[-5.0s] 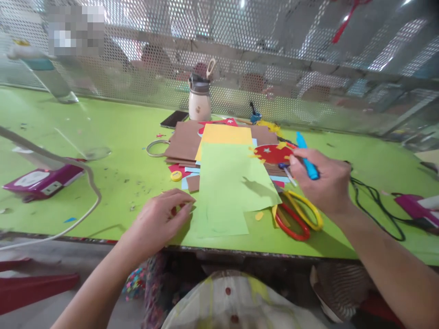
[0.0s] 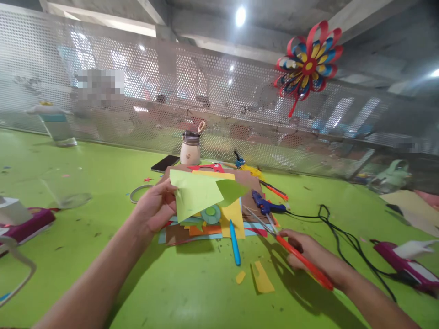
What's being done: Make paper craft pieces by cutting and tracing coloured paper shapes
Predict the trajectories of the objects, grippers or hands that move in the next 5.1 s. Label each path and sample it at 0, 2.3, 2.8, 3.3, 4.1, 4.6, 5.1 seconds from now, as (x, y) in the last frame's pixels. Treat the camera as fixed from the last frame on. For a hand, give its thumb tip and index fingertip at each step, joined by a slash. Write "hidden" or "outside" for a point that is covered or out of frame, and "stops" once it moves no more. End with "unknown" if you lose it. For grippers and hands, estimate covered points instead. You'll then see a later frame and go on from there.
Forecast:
light green paper sheet: (202, 189) (197, 175) (196, 180) (199, 186) (206, 186) stops
scissors with red and yellow handles: (287, 243) hidden hidden (249, 230) (243, 219) (243, 217) (243, 221)
left hand: (181, 190)/(179, 176) (195, 180)/(191, 173) (194, 185)/(192, 179) (200, 186)/(199, 179) (211, 188)/(204, 177) stops

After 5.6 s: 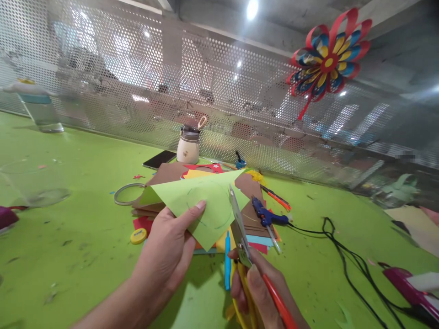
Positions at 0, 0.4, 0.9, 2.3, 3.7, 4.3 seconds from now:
left hand: (209, 202)/(198, 185) (208, 203)/(199, 186) (209, 204)/(198, 186) (212, 207)/(206, 190) stops

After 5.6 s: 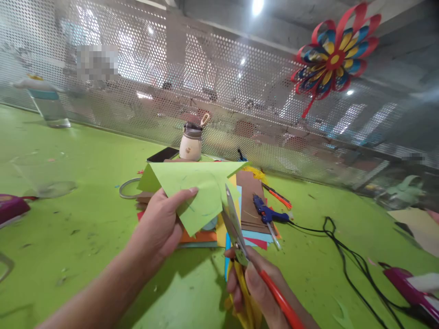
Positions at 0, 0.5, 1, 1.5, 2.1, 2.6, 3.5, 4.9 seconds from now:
light green paper sheet: (197, 183) (190, 175) (176, 157) (168, 166) (209, 221) (212, 152) (213, 229) (217, 234)
blue marker pen: (227, 253) (227, 253) (227, 253) (228, 254) (324, 266) (326, 264) (251, 256) (272, 272)
scissors with red and yellow handles: (246, 258) (287, 255) (280, 243) (283, 253) stops
left hand: (202, 192)/(195, 178) (190, 184)/(182, 171) (179, 172)/(174, 158) (168, 178)/(160, 167) (208, 250)/(212, 222) (216, 175)/(227, 150) (193, 256)/(185, 222) (180, 286)/(190, 282)
right hand: (241, 260)/(223, 258) (269, 248)/(262, 243) (278, 251)/(277, 238) (235, 252)/(229, 257) (307, 262)/(304, 256) (303, 255)/(302, 248) (241, 267)/(234, 250) (267, 277)/(250, 256)

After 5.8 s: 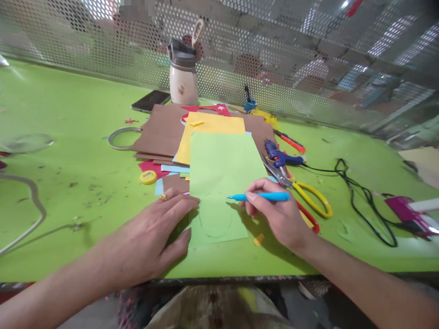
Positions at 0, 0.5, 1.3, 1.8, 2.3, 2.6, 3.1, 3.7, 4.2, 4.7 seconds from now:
blue marker pen: (259, 197) (257, 198) (256, 196) (240, 198) (233, 203) stops
left hand: (187, 231)/(199, 213) (198, 206)/(200, 214) (194, 198)/(200, 201) (195, 197)/(202, 200) (193, 203)/(195, 209) stops
right hand: (249, 194)/(251, 198) (248, 193)/(249, 203) (247, 191)/(245, 198) (232, 194)/(232, 198) (226, 201)/(228, 204) stops

